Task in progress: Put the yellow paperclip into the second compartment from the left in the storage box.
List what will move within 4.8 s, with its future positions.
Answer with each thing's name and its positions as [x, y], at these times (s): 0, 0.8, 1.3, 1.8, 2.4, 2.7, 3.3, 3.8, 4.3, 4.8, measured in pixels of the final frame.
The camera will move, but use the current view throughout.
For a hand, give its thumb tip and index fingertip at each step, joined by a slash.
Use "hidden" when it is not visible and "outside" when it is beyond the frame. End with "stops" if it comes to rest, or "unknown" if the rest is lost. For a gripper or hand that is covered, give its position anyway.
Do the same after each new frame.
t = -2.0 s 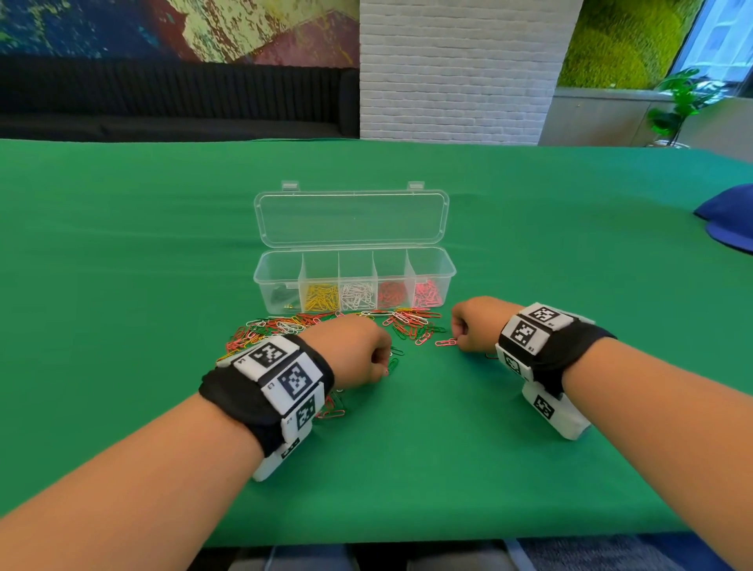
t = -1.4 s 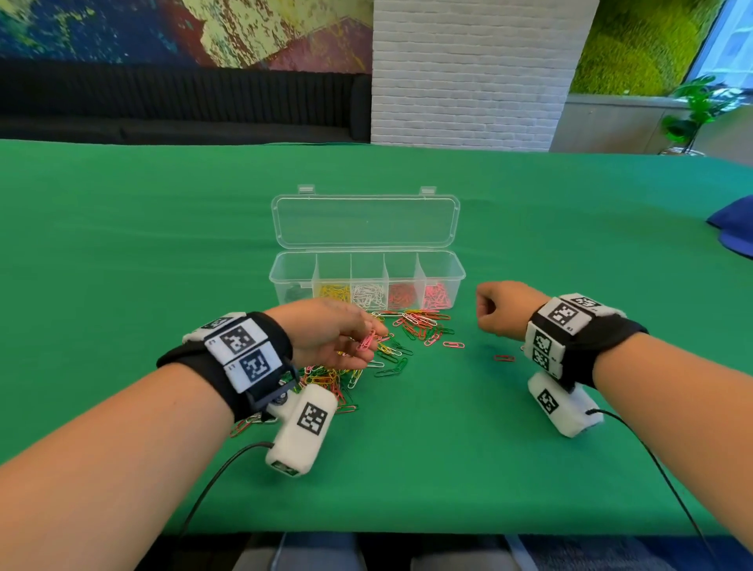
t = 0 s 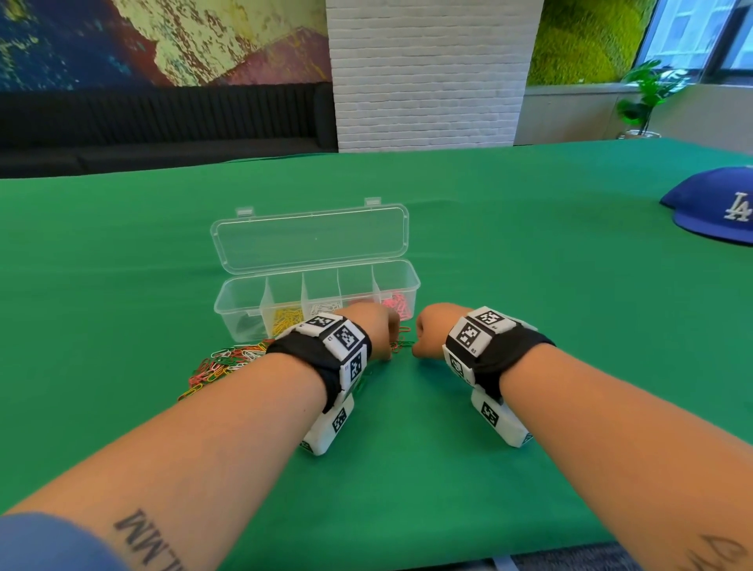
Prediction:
left hand: [388, 349]/[391, 335] [384, 354]/[374, 352] [376, 342]/[371, 353] [259, 357]/[268, 356] [263, 390]/[248, 395] [263, 392]/[262, 393] [257, 387]/[262, 390] [261, 388]/[263, 392] [315, 357]/[316, 360] [337, 375]/[333, 371]
right hand: [419, 345]/[431, 343] [418, 345]/[431, 342] [413, 336]/[427, 338] [418, 326]/[416, 346] [336, 358]/[328, 364] [334, 354]/[327, 348] [331, 349]/[330, 352] [343, 346]/[344, 347] [387, 338]/[375, 343] [418, 341]/[394, 346]

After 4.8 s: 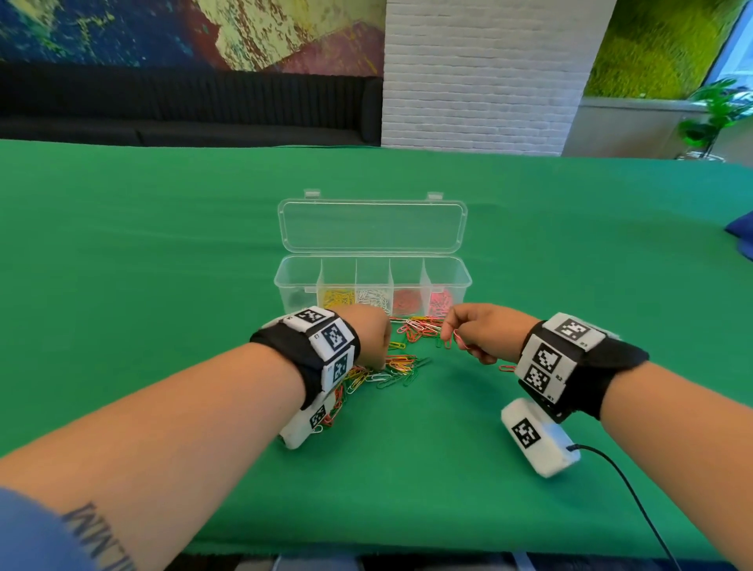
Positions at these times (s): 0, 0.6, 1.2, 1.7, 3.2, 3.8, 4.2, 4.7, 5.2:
bunch of pink paperclips: hidden hidden hidden hidden [367, 308] [430, 257] hidden hidden hidden
left hand: [384, 358]/[379, 355] [372, 351]/[357, 357] [394, 377]/[389, 369] [376, 361]/[371, 361] [386, 293]/[386, 298] [453, 221]/[450, 241] [454, 234]/[453, 246] [413, 363]/[413, 360] [415, 366]/[412, 358]
right hand: [467, 336]/[444, 337] [463, 332]/[446, 345] [437, 339]/[420, 354] [400, 367]/[401, 358] [445, 306]/[440, 304] [467, 207]/[451, 245] [475, 218]/[462, 240] [502, 341]/[499, 342] [504, 368]/[504, 361]

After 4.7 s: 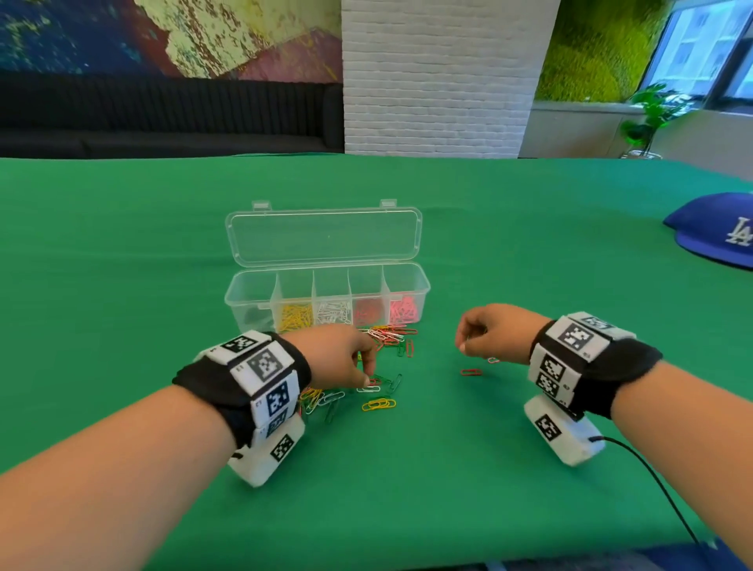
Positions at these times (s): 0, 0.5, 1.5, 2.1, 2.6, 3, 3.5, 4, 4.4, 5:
left hand: [372, 377]/[372, 373] [375, 379]/[373, 370] [364, 351]/[377, 343] [360, 322]/[354, 333] [379, 348]/[370, 340] [368, 341]/[362, 345] [337, 334]/[335, 326] [342, 334]/[330, 347] [363, 331]/[374, 324] [365, 341]/[368, 340]
right hand: [461, 346]/[458, 347] [465, 373]/[464, 366] [417, 325]/[413, 327] [400, 350]/[412, 338] [406, 344]/[403, 336] [412, 337]/[425, 343] [415, 320]/[400, 323] [425, 291]/[432, 316] [402, 320]/[407, 331] [407, 335]/[406, 335]

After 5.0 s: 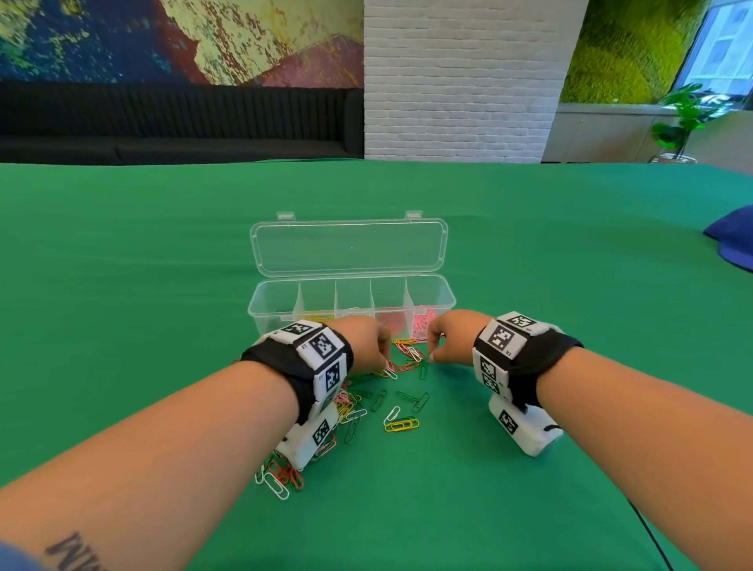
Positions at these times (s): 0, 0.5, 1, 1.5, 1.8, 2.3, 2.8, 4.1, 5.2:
left hand: [388, 356]/[390, 355] [382, 369]/[398, 360] [386, 368]/[392, 367] [361, 360]/[363, 361] [342, 349]/[366, 347] [388, 373]/[395, 372] [395, 377]/[395, 375] [309, 355]/[331, 352] [395, 239]/[388, 274]
right hand: [431, 351]/[429, 350] [430, 354]/[423, 350] [423, 369]/[436, 365] [425, 379]/[435, 376] [433, 361]/[443, 364] [454, 326]/[461, 342] [461, 330]/[450, 342] [404, 365]/[416, 366] [404, 270]/[394, 279]

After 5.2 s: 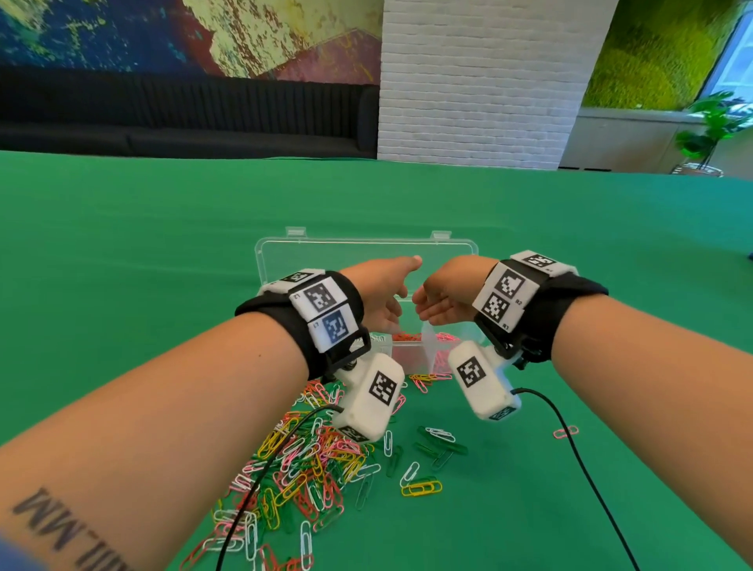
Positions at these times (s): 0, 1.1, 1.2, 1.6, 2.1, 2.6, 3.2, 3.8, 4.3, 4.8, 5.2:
pink paperclip: [566, 432] [550, 438] [548, 438] hidden hidden hidden hidden hidden hidden hidden hidden
pink paperclip: hidden hidden hidden hidden hidden [450, 395] [456, 410] [450, 414] hidden hidden hidden
left hand: [419, 263]/[408, 299] [402, 407]/[394, 399] [394, 408]/[383, 401] [375, 415]/[363, 422] [310, 398]/[336, 410] [365, 399]/[347, 413] [388, 382]/[405, 404] [392, 383]/[408, 391] [396, 372]/[390, 402] [402, 392]/[405, 385] [402, 404]/[397, 394]
right hand: [426, 297]/[415, 308] [559, 435]/[550, 432] [559, 435]/[550, 434] [537, 422]/[549, 432] [470, 384]/[444, 380] [461, 400]/[449, 386] [456, 358]/[436, 378] [452, 405]/[450, 393] [450, 421]/[464, 423] [454, 397]/[457, 399] [456, 390]/[410, 384]

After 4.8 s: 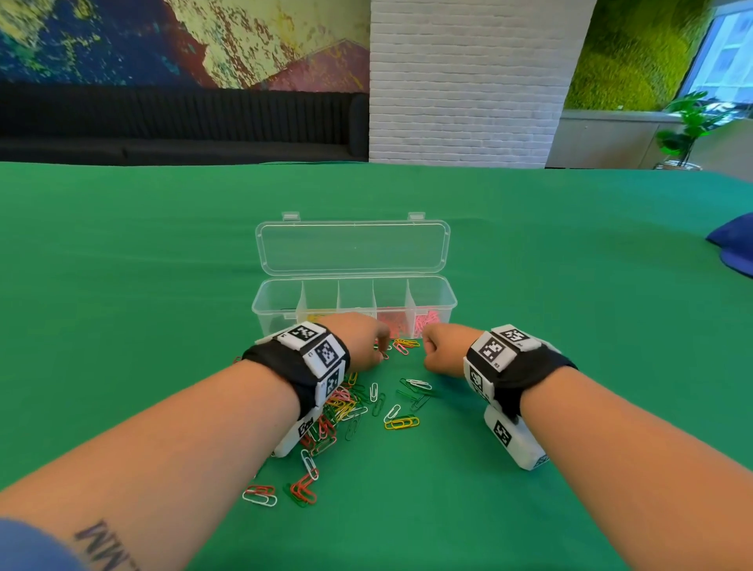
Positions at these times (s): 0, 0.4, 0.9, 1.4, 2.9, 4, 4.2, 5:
left hand: [385, 350]/[389, 346] [386, 360]/[382, 354] [380, 360]/[379, 358] [381, 363]/[378, 354] [287, 403]/[273, 403] [319, 418]/[321, 417] [319, 402]/[318, 404] [307, 381]/[304, 385]
right hand: [431, 354]/[432, 352] [432, 347]/[394, 346] [408, 368]/[414, 363] [410, 368]/[412, 368] [381, 355]/[373, 374] [370, 349]/[374, 366] [377, 358]/[378, 368] [317, 448]/[301, 431]

